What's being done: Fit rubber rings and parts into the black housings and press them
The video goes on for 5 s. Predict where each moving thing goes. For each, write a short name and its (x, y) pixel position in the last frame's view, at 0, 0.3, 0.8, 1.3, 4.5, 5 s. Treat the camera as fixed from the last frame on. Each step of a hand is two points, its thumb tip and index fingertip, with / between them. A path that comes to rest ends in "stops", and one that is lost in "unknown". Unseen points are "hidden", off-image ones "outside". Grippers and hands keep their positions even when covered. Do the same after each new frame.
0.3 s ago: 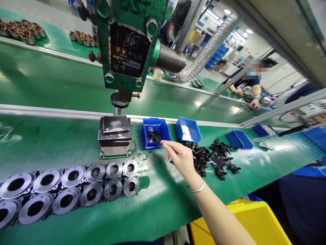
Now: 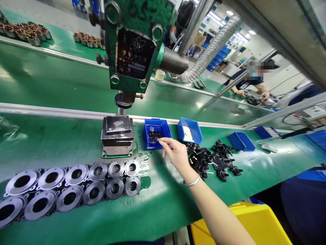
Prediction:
thin metal tweezers: (163, 141) (164, 140) (102, 167) (7, 180) (164, 141) (168, 141)
right hand: (162, 142)/(159, 142) (170, 137)/(167, 138) (115, 168)/(115, 163) (21, 175)/(18, 178) (167, 144)/(163, 142) (173, 140)/(171, 141)

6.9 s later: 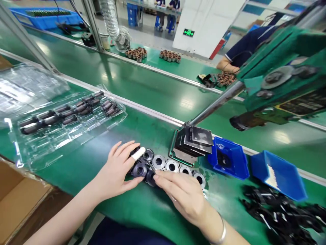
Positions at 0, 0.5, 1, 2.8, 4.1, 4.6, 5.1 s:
thin metal tweezers: (157, 174) (156, 172) (164, 158) (255, 180) (254, 178) (252, 175) (222, 172)
stacked metal press plates: (199, 138) (199, 138) (199, 138) hidden (200, 141) (206, 140) (201, 139)
right hand: (166, 186)/(155, 179) (163, 177)/(155, 174) (169, 163)/(162, 161) (261, 182)/(248, 178) (265, 180)/(252, 181) (264, 177)/(249, 175) unknown

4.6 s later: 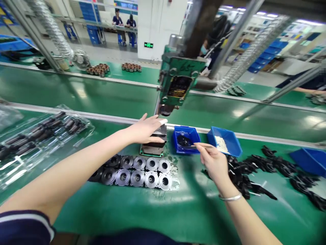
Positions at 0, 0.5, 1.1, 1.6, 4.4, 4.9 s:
thin metal tweezers: (196, 146) (172, 150) (137, 156) (135, 157) (201, 144) (153, 167)
left hand: (163, 141)/(167, 121) (114, 159)/(119, 139) (118, 182)/(122, 165) (116, 178)/(120, 167) unknown

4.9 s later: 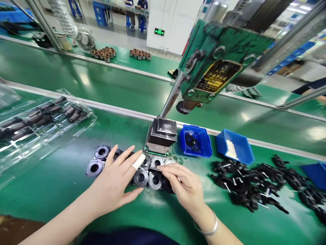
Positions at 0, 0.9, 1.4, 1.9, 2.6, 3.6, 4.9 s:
thin metal tweezers: (162, 171) (157, 175) (208, 153) (212, 152) (175, 173) (176, 176) (194, 178)
left hand: (140, 183)/(144, 159) (140, 189)/(143, 170) (143, 191)/(149, 170) unknown
right hand: (168, 173)/(161, 173) (164, 183)/(154, 179) (215, 159)/(210, 156) (218, 152)/(211, 152) (184, 175)/(179, 175) (185, 185)/(180, 182) (201, 182)/(196, 179)

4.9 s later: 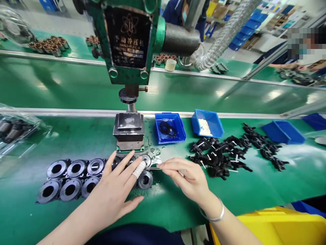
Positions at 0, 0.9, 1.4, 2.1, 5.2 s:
thin metal tweezers: (158, 169) (156, 174) (177, 136) (160, 153) (115, 177)
left hand: (145, 195)/(147, 166) (144, 195)/(145, 171) (143, 198)/(142, 174) (63, 193)/(34, 167) (71, 193)/(51, 181)
right hand: (166, 171)/(159, 170) (169, 182)/(160, 180) (180, 139)/(176, 137) (161, 154)/(161, 151) (129, 172)/(122, 175)

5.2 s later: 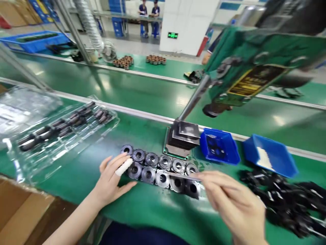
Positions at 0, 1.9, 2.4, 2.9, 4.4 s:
thin metal tweezers: (191, 178) (239, 162) (249, 158) (276, 176) (155, 195)
right hand: (206, 178)/(200, 178) (245, 165)/(237, 161) (263, 164)/(255, 159) (278, 173)/(274, 168) (177, 228)/(163, 212)

